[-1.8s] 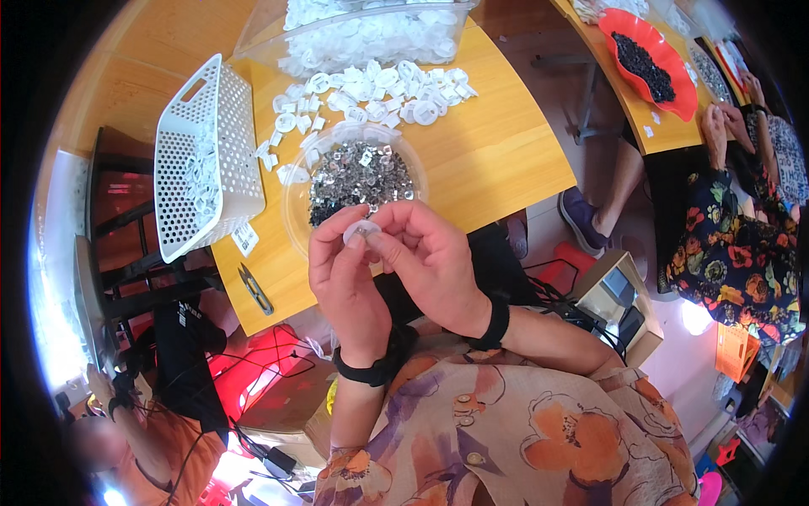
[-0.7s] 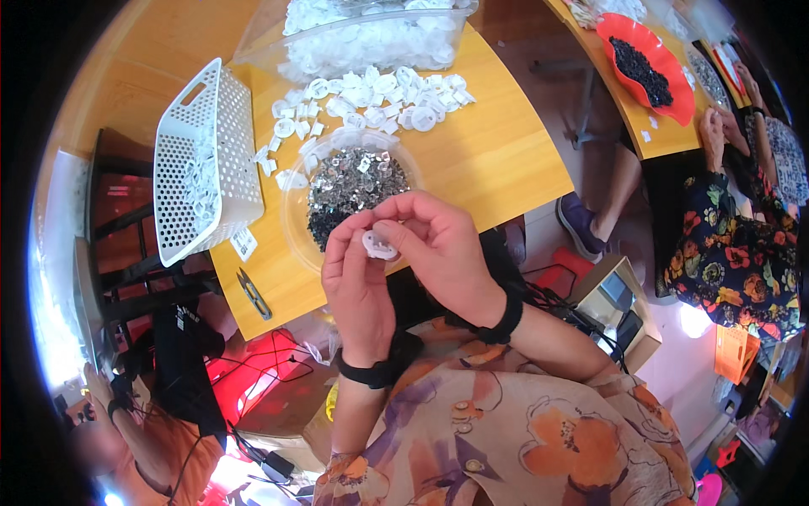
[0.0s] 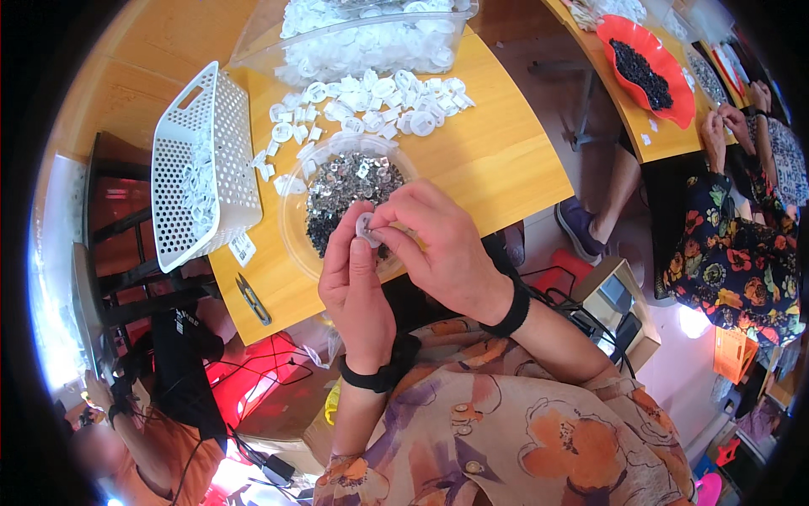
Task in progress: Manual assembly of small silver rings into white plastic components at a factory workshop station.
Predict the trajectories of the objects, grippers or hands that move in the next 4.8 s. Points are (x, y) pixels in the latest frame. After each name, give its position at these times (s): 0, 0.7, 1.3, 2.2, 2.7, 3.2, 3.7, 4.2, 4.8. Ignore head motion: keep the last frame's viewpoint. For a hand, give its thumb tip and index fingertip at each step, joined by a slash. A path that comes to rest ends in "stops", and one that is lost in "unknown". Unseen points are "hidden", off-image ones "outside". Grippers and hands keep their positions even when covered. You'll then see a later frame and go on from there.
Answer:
round white plastic component: (368, 229) (370, 236) (362, 239) (380, 244) (376, 244) (385, 246) (385, 238) (378, 228) (374, 223)
small silver metal insert: (368, 228) (382, 229) (382, 233) (379, 237) (383, 243) (388, 242) (387, 237) (379, 227) (374, 223)
left hand: (352, 240)/(351, 209) (378, 245)/(374, 234) (374, 249)/(372, 242) (378, 248)/(378, 241) (364, 250)/(356, 225) (362, 250)/(371, 224) (363, 239)/(371, 214) (371, 239)/(371, 208) (361, 231)/(368, 202)
right hand: (388, 228)/(388, 223) (395, 224)/(388, 237) (398, 229)/(392, 244) (397, 244)/(403, 238) (406, 246)/(411, 240) (418, 255)/(407, 248) (403, 238)/(406, 221) (391, 227)/(389, 224) (395, 227)/(393, 218)

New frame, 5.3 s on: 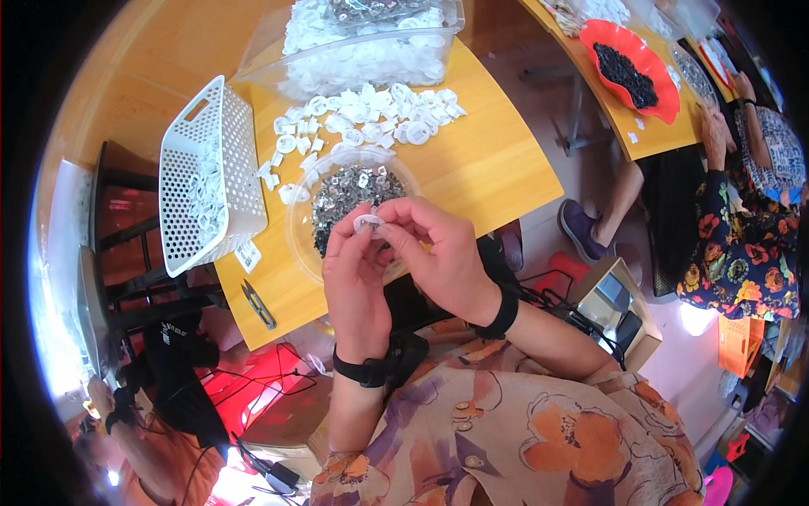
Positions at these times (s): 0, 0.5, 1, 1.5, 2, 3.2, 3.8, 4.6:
round white plastic component: (369, 224) (375, 225) (467, 151) (459, 152) (449, 150) (444, 146) (436, 146) (438, 152)
left hand: (360, 230)/(363, 208) (361, 235)/(361, 210) outside unknown
right hand: (387, 229)/(384, 223) (391, 224)/(387, 215) (480, 153)/(477, 148) (471, 153)/(468, 149) (459, 151)/(455, 145) (455, 144)/(450, 142) (446, 141)/(440, 139) (449, 149)/(442, 145)

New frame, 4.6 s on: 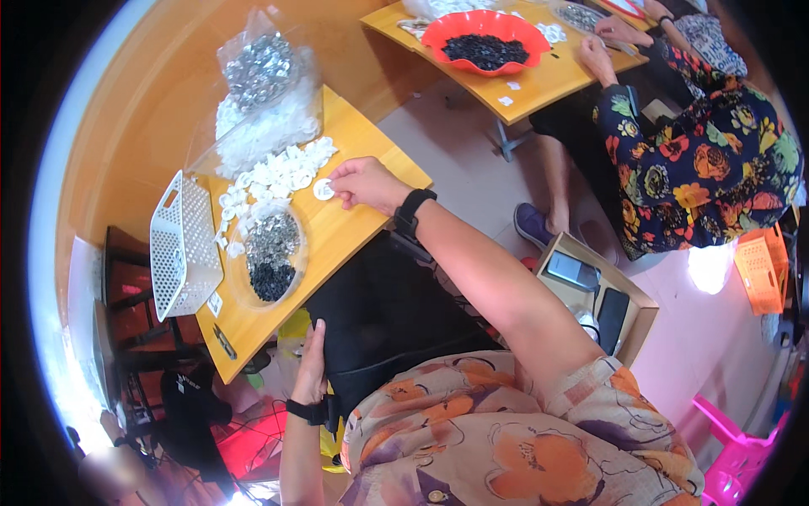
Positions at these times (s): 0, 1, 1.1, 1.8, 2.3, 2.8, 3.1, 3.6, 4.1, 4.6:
round white plastic component: (324, 190) (326, 195) (328, 193) (299, 242) (285, 322) (274, 325) (279, 319) (281, 317) (280, 314) (274, 305)
clear bowl of silver and black parts: (269, 254) (269, 254) (269, 254) (269, 254) (269, 254) (269, 254) (267, 254) (279, 247) (286, 248) (286, 248)
left hand: (317, 323)/(325, 318) (342, 343)/(325, 326) (338, 345)/(322, 327) (262, 366)/(254, 339) (288, 332)/(284, 306) (267, 330)/(265, 310) (274, 327)/(271, 305) (275, 326)/(276, 303) (271, 321)/(275, 299) (267, 313)/(268, 291)
right hand: (330, 184)/(328, 183) (332, 193)/(330, 191) (334, 191)/(333, 188) (309, 237)/(305, 232) (287, 312)/(283, 309) (292, 214)/(292, 213) (301, 234)/(302, 222) (315, 206)/(306, 200) (310, 261)/(311, 263) (299, 259)/(297, 256)

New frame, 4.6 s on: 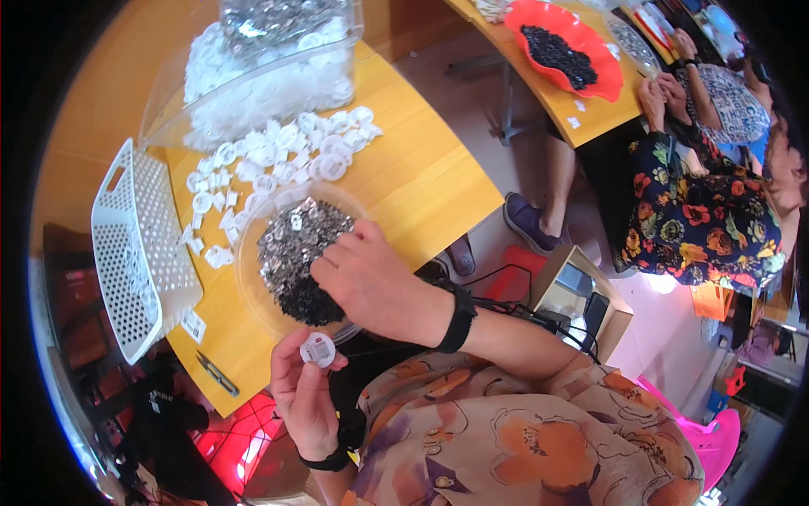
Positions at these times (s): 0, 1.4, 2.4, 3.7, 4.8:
round white plastic component: (317, 350) (311, 332) (307, 333) (283, 332) (307, 330)
left hand: (312, 364)/(300, 330) (289, 316)/(305, 305) (304, 311)/(317, 300) (284, 312)/(287, 321) (297, 306)/(310, 316)
right hand: (336, 282)/(332, 278) (315, 315)/(302, 305) (333, 298)/(318, 289) (310, 312)/(307, 302) (332, 305)/(335, 293)

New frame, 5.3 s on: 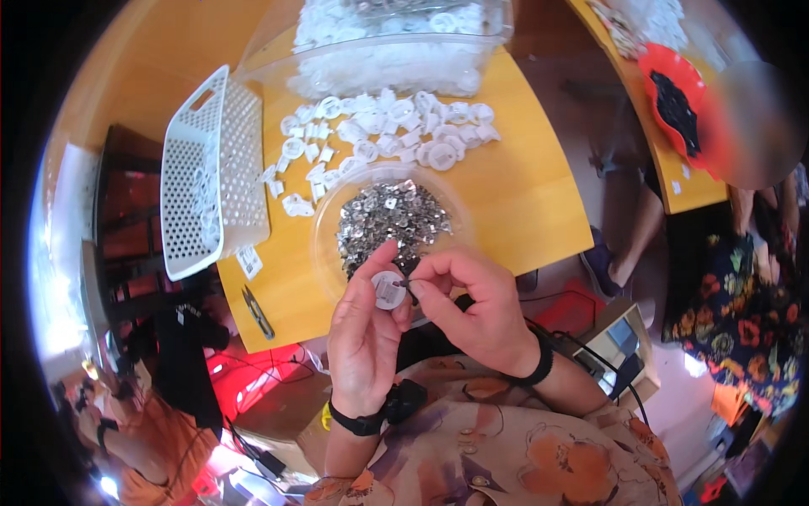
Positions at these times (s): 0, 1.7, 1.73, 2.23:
round white plastic component: (388, 290) (371, 275) (371, 277) (380, 282)
left hand: (357, 277)/(390, 249) (368, 288)/(365, 259) (369, 289)/(365, 261) (364, 289)/(378, 258)
right hand: (421, 288)/(424, 281) (391, 289)/(397, 278) (390, 289)/(395, 279) (395, 283)/(394, 275)

